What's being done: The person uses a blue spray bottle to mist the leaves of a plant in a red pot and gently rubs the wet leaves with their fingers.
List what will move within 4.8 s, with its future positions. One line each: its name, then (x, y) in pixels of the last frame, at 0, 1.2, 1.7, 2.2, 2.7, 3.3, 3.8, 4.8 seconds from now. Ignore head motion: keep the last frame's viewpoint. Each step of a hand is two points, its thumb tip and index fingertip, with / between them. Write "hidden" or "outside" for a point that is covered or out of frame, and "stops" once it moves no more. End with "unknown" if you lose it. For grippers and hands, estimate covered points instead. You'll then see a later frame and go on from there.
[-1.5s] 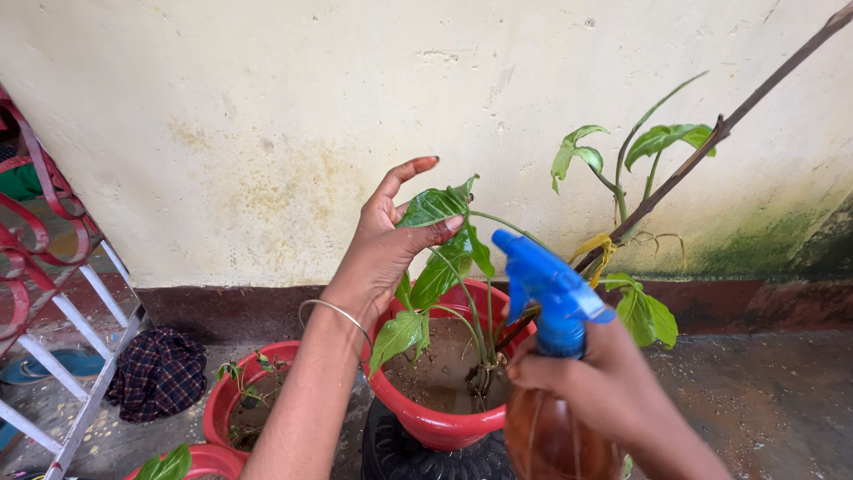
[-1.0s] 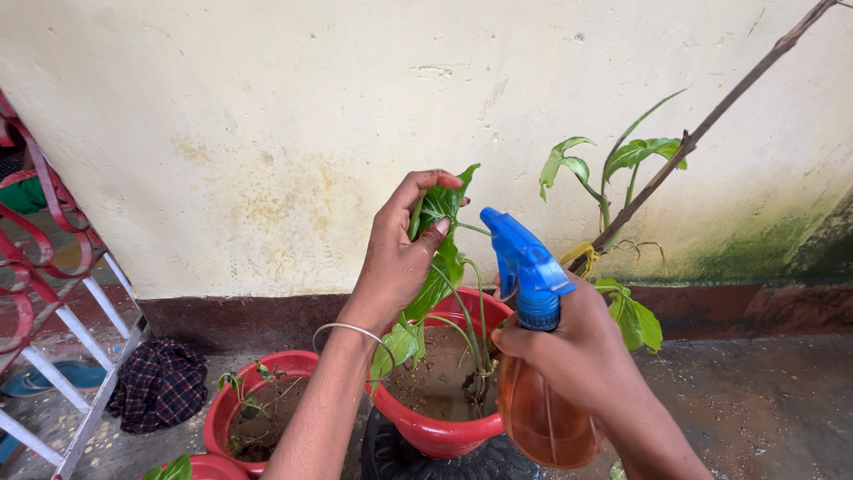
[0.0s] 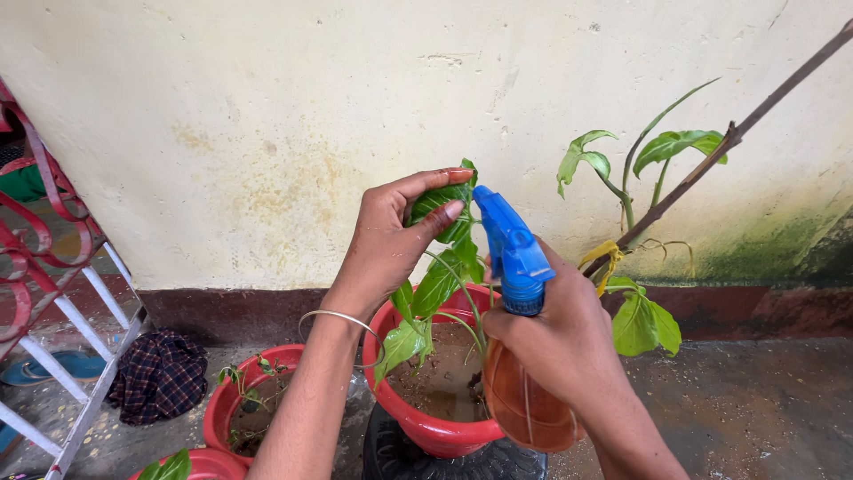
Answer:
amber spray bottle with blue trigger head: (525, 325) (519, 336) (510, 339) (523, 336) (524, 342) (537, 342) stops
left hand: (460, 209)/(469, 176) (460, 224)/(437, 148) (426, 192)/(420, 168) (447, 209)/(429, 174) (456, 223)/(439, 186) (465, 227)/(439, 194) (462, 227)/(445, 190) (457, 231)/(442, 177)
right hand: (487, 314)/(494, 262) (486, 324)/(513, 262) (474, 327)/(497, 266) (487, 315)/(510, 271) (491, 325)/(513, 281) (502, 323)/(522, 287) (501, 327)/(519, 292) (497, 328)/(517, 280)

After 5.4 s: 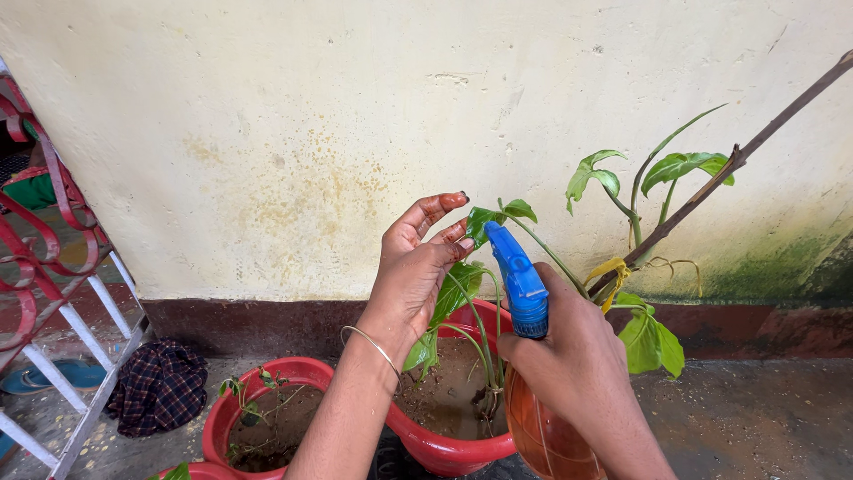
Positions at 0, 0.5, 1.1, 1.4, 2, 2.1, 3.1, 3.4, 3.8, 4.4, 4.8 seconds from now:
left hand: (468, 251)/(462, 202) (463, 258)/(463, 212) (460, 254)/(468, 215) (464, 268)/(475, 227) (454, 268)/(411, 226) (452, 271)/(418, 236) (456, 293)/(465, 288) (484, 286)/(492, 243) (466, 254)/(484, 227) (471, 260)/(477, 217) (464, 261)/(473, 212)
right hand: (504, 340)/(530, 287) (508, 340)/(533, 296) (506, 353)/(525, 294) (514, 349)/(531, 292) (522, 345)/(536, 301) (519, 346)/(535, 294) (517, 341)/(531, 285) (514, 345)/(531, 285) (517, 341)/(530, 289) (510, 347)/(525, 297) (507, 348)/(522, 301)

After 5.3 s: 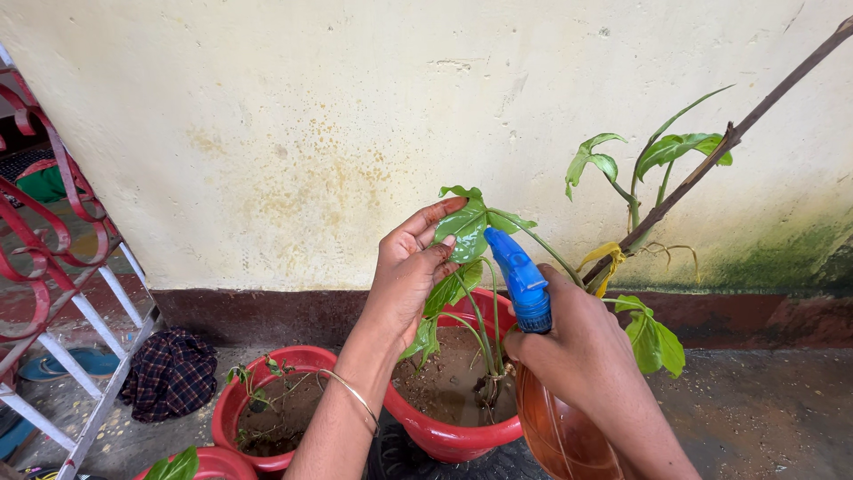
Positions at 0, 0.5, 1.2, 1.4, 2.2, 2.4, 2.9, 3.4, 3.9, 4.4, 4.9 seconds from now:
amber spray bottle with blue trigger head: (544, 355) (528, 364) (541, 355) (538, 360) (522, 368) (524, 366) (515, 374) (499, 347) (498, 347) (503, 359) (524, 380)
red pot with staked leafy plant: (453, 375) (453, 375) (453, 375) (453, 375) (453, 375) (453, 375) (453, 375) (453, 375) (451, 366) (443, 361) (441, 356)
left hand: (455, 240)/(467, 203) (444, 233)/(468, 209) (440, 237)/(461, 212) (440, 236)/(459, 211) (437, 241)/(457, 216) (441, 244)/(462, 219) (438, 260)/(455, 243) (390, 300)/(390, 286) (403, 370)/(375, 338) (372, 345)/(369, 338) (417, 381)/(363, 338)
right hand: (510, 336)/(529, 296) (494, 353)/(510, 303) (513, 337)/(535, 305) (509, 343)/(530, 284) (489, 361)/(507, 287) (493, 359)/(510, 290) (483, 364)/(494, 303) (471, 342)/(475, 307) (466, 340)/(478, 301) (469, 358)/(472, 318) (489, 381)/(487, 369)

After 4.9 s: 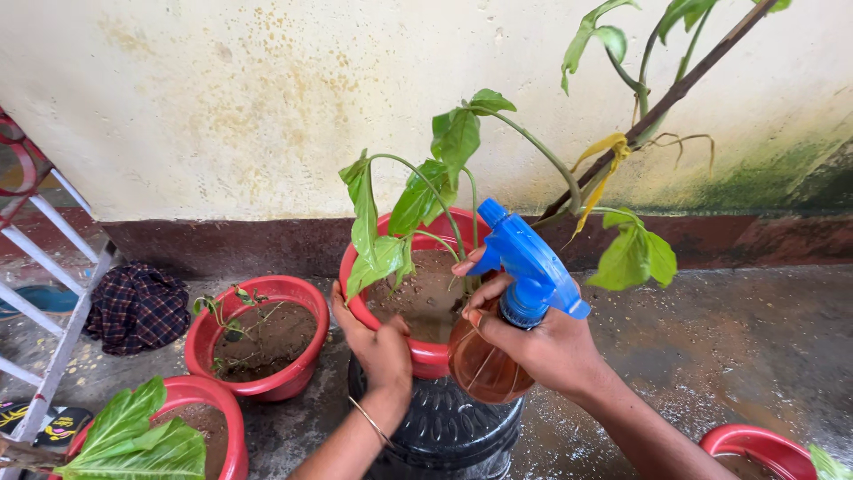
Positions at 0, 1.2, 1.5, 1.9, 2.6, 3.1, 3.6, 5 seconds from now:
amber spray bottle with blue trigger head: (513, 315) (515, 327) (509, 336) (502, 356) (487, 359) (584, 286) (608, 292) (583, 307)
red pot with staked leafy plant: (422, 292) (415, 276) (426, 278) (439, 288) (447, 294) stops
left hand: (398, 321)/(339, 279) (364, 279)/(340, 251) (356, 278)/(354, 245) (360, 266)/(372, 232) (408, 252)/(419, 251) (472, 210)/(460, 271) (456, 176)/(456, 165) (438, 213)/(456, 202)
right hand: (475, 317)/(473, 304) (485, 327)/(481, 285) (474, 333)/(467, 290) (466, 357)/(456, 321) (458, 364)/(451, 328) (545, 275)/(534, 193) (575, 288)/(552, 183) (542, 291)/(546, 235)

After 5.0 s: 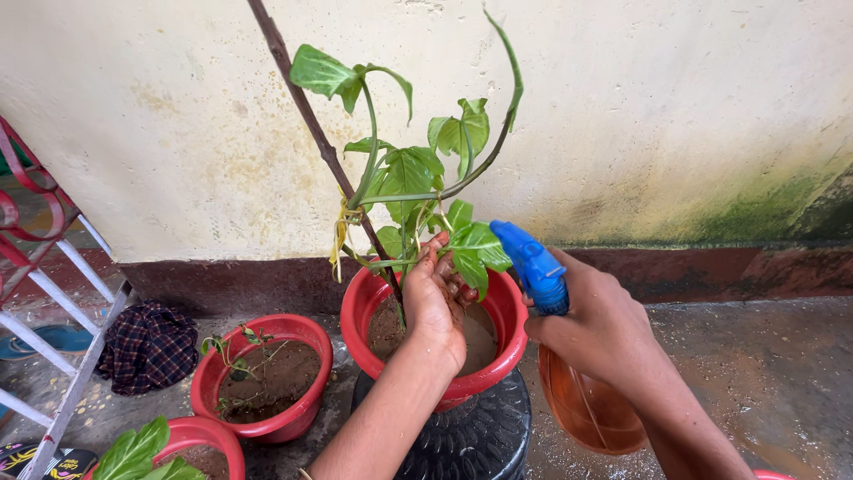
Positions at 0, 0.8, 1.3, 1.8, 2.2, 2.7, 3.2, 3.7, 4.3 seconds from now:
amber spray bottle with blue trigger head: (565, 336) (556, 329) (557, 326) (554, 337) (561, 328) (555, 338) (542, 346) (544, 348) (554, 344)
left hand: (428, 245)/(446, 234) (412, 241)/(429, 217) (400, 227)/(445, 210) (400, 228)/(453, 203) (392, 221)/(446, 196) (390, 218)/(441, 197) (393, 220)/(448, 205) (404, 217)/(447, 205) (437, 234)/(451, 204)
right hand: (525, 321)/(529, 266) (519, 318)/(529, 264) (523, 315)/(531, 260) (518, 327)/(518, 259) (525, 314)/(534, 266) (521, 326)/(521, 264) (514, 342)/(503, 292) (507, 338)/(507, 301) (502, 332)/(515, 282)

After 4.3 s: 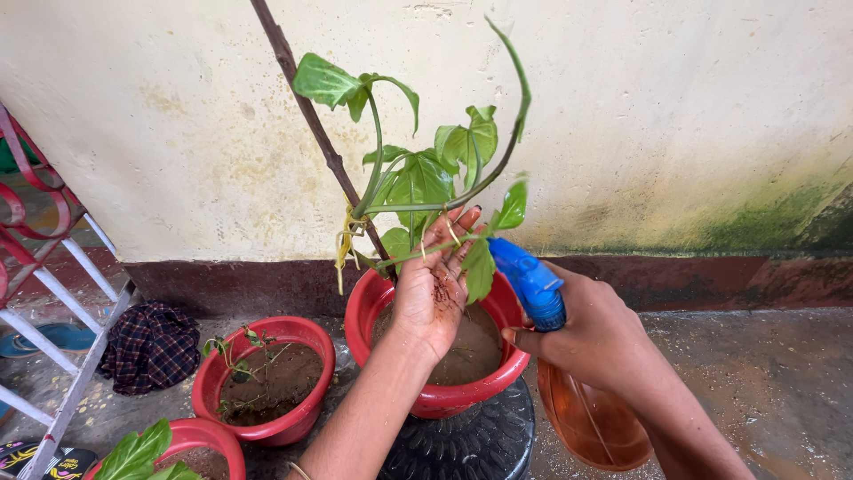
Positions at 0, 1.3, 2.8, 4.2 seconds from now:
amber spray bottle with blue trigger head: (562, 351) (578, 344) (578, 322) (553, 302)
red pot with staked leafy plant: (439, 332) (439, 332) (439, 332) (428, 316)
left hand: (445, 238)/(459, 207) (466, 240)/(460, 248) (465, 351)/(455, 319) (358, 315)/(361, 257)
right hand: (509, 338)/(523, 287) (530, 322)/(542, 286) (539, 309)/(538, 280) (521, 286)/(533, 242)

